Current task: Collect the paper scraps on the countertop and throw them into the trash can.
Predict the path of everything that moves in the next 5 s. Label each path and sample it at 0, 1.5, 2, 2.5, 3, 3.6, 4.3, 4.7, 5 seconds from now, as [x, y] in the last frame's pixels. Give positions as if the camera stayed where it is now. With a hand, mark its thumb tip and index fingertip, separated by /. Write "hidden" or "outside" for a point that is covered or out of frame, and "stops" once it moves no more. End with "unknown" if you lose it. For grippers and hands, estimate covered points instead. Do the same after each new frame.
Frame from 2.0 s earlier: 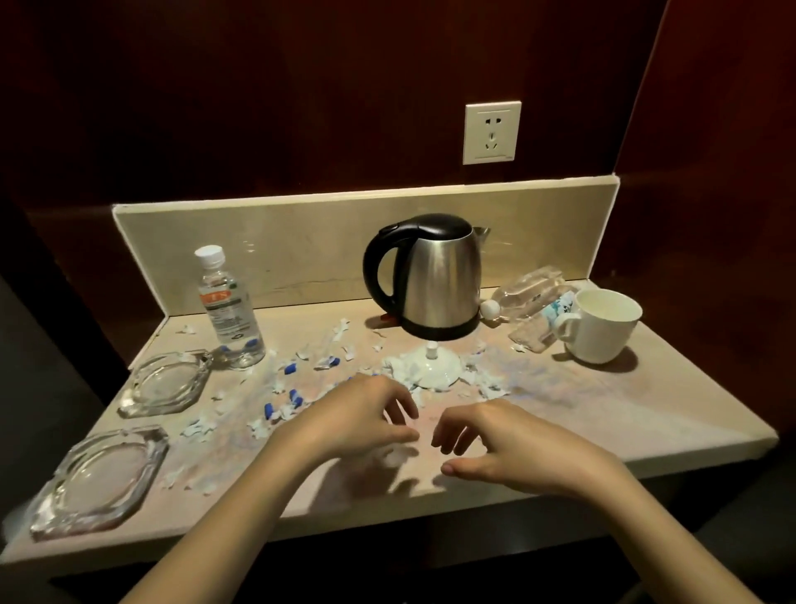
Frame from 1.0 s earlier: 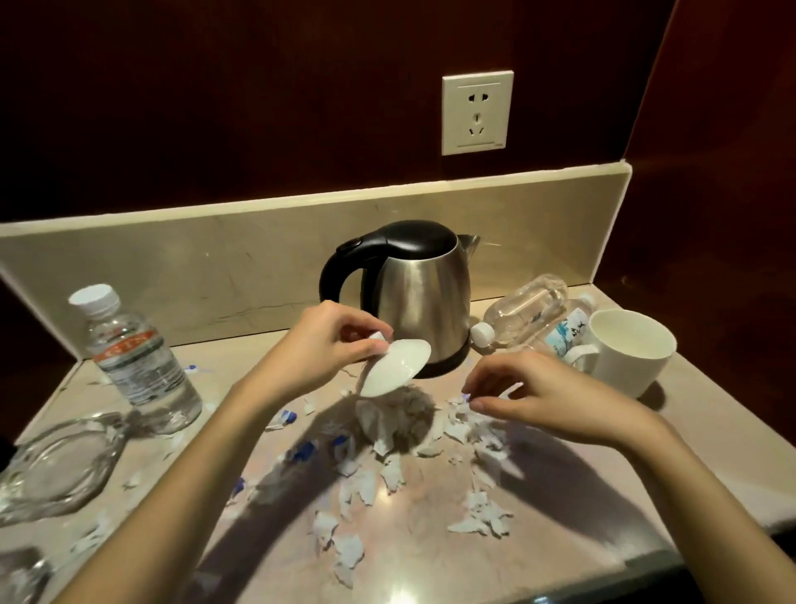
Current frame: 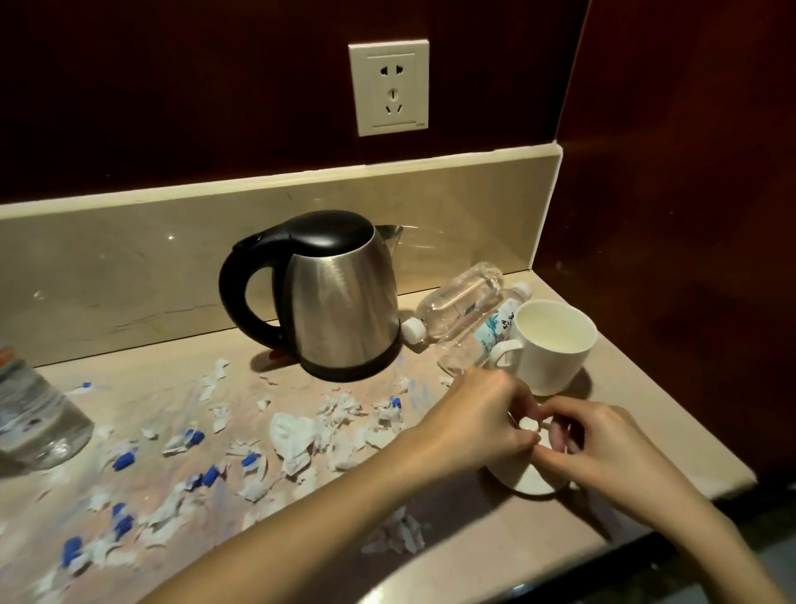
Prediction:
bunch of white and blue paper scraps: [317, 438] [246, 464] [289, 461] [236, 483] [247, 472] [250, 449] [261, 461] [259, 457] [254, 454]
left hand: [533, 428]/[541, 411] [232, 450]/[234, 405] [263, 446]/[257, 396] [72, 558]/[113, 454] [181, 514]/[196, 442] [244, 470]/[252, 449] [262, 483]/[255, 433] [261, 467]/[255, 438] [255, 455]/[252, 436]
right hand: [526, 453]/[529, 437] [247, 487]/[250, 409] [330, 429]/[357, 379] [255, 463]/[267, 388] [298, 489]/[280, 410] [245, 482]/[250, 443] [260, 460]/[268, 436] [244, 465]/[260, 457] [242, 451]/[261, 449]

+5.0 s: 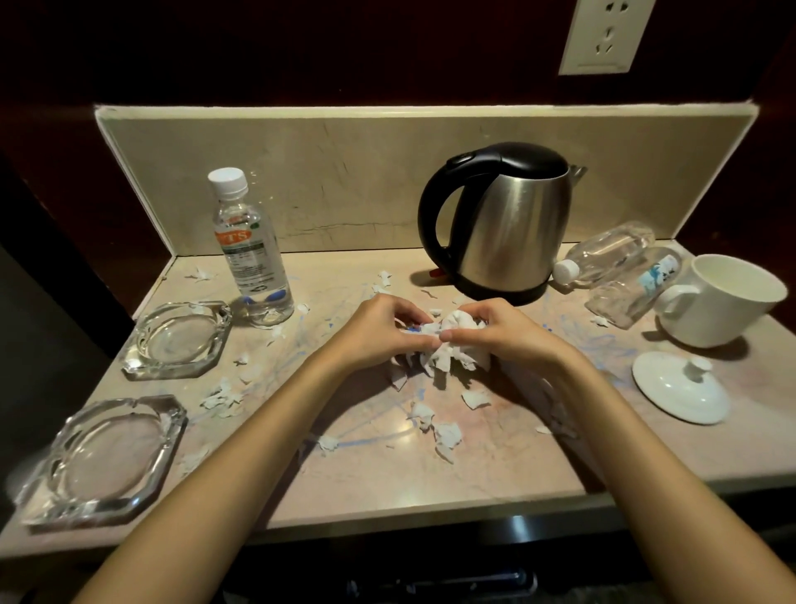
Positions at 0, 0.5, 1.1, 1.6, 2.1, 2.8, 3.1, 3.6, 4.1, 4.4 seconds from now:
bunch of white and blue paper scraps: [445, 339] [380, 389] outside outside outside outside outside outside hidden hidden
left hand: [441, 342]/[435, 328] [370, 390]/[362, 367] outside outside outside outside outside outside outside outside
right hand: [436, 335]/[443, 339] [366, 377]/[374, 379] outside outside outside outside outside outside outside outside

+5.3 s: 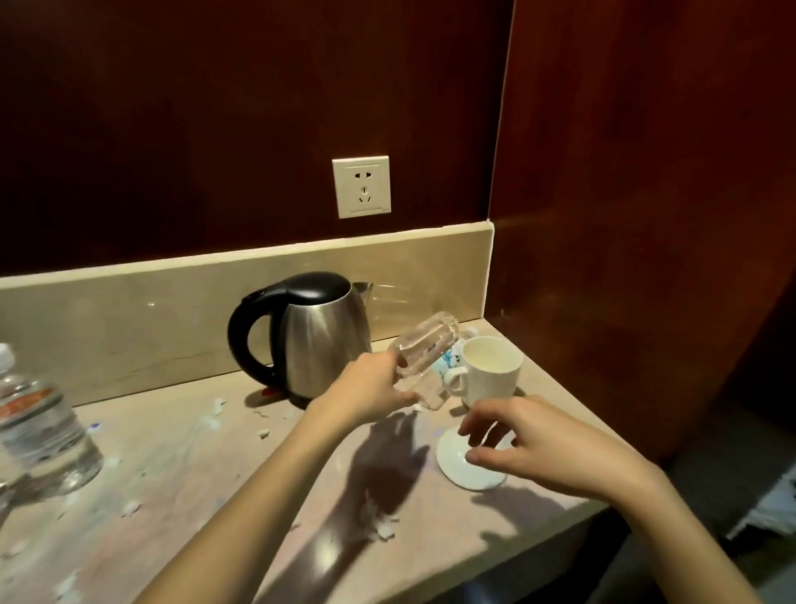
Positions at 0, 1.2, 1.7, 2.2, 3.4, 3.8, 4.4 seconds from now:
empty plastic bottle with white and teal label: [442, 374] [394, 326] [298, 390] [125, 592] outside outside outside
left hand: [421, 395]/[406, 364] [409, 378]/[391, 337] [293, 436]/[292, 396] outside/[113, 588] outside outside outside
right hand: [459, 448]/[453, 431] [392, 316]/[393, 301] [281, 394]/[290, 372] outside/[88, 539] outside outside outside

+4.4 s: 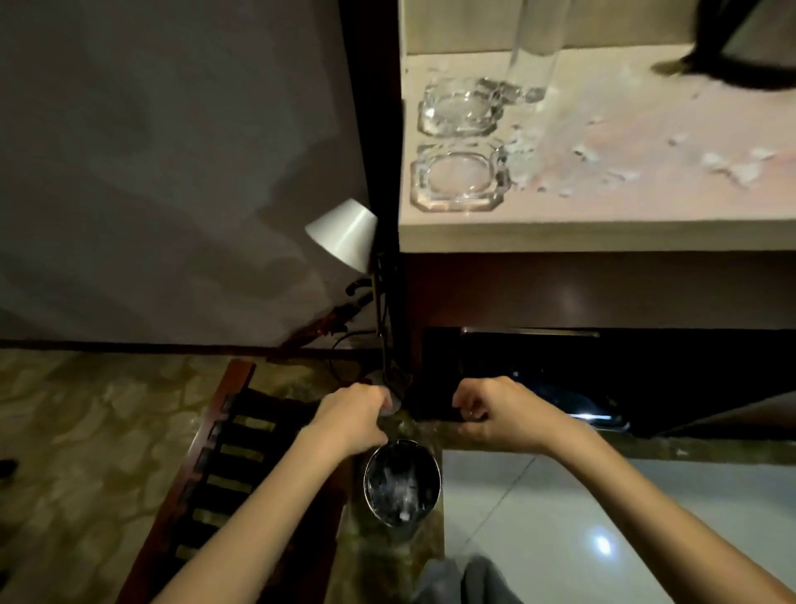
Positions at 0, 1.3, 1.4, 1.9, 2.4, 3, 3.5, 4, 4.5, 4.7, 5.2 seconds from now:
left hand: [386, 433]/[394, 400] outside outside outside outside outside outside [781, 12]/outside [665, 46]/[637, 38] [651, 54]/[639, 42] [729, 48]/[725, 37]
right hand: [455, 426]/[449, 404] outside outside outside outside outside outside outside outside outside outside

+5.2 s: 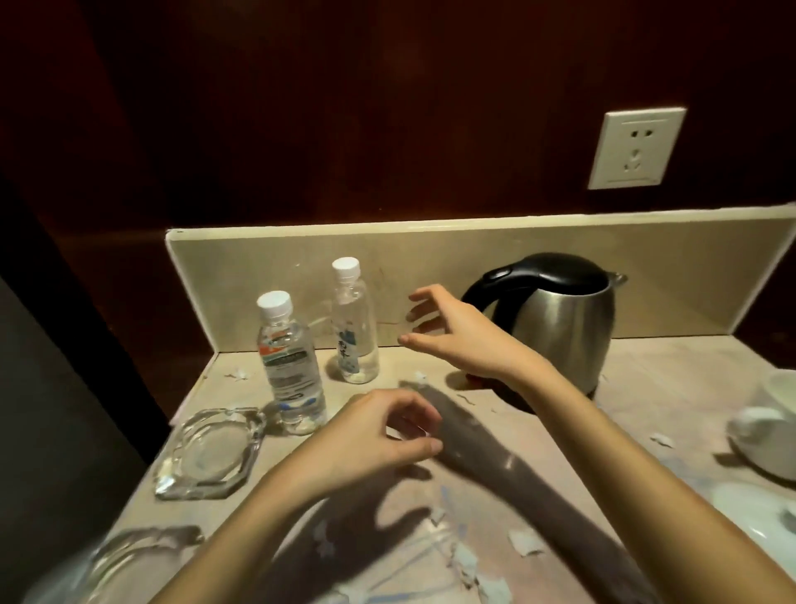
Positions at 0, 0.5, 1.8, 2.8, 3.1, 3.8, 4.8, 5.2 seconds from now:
white ceramic mug: [769, 423] [769, 423] [733, 340] [733, 353] stops
steel electric kettle with black handle: [553, 326] [553, 326] [553, 326] [553, 326] [553, 326] [544, 333] outside outside
left hand: [441, 442]/[442, 423] [726, 436]/[709, 404] [690, 319]/[686, 335] [656, 396]/[648, 370] [577, 389]/[580, 383] [493, 315]/[491, 305] outside outside
right hand: [394, 335]/[407, 294] [758, 366]/[757, 328] [733, 352]/[749, 317] [718, 352]/[774, 299] [646, 339]/[666, 289] [560, 339]/[608, 290] outside outside

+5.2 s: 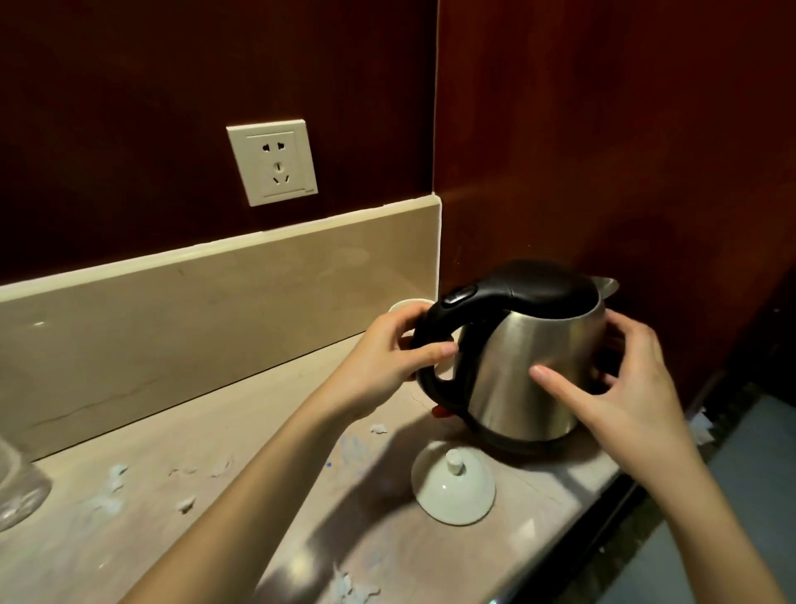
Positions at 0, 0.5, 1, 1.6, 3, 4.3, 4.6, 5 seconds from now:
steel electric kettle with black handle: [525, 357] [503, 362] [497, 364] [497, 364] hidden hidden hidden hidden
left hand: [453, 344]/[454, 322] [439, 348]/[439, 332] [377, 366]/[380, 348] [151, 500]/[155, 480] outside outside outside outside
right hand: [538, 378]/[594, 304] [508, 373]/[564, 312] [463, 362]/[483, 302] [308, 449]/[335, 402] outside outside outside outside

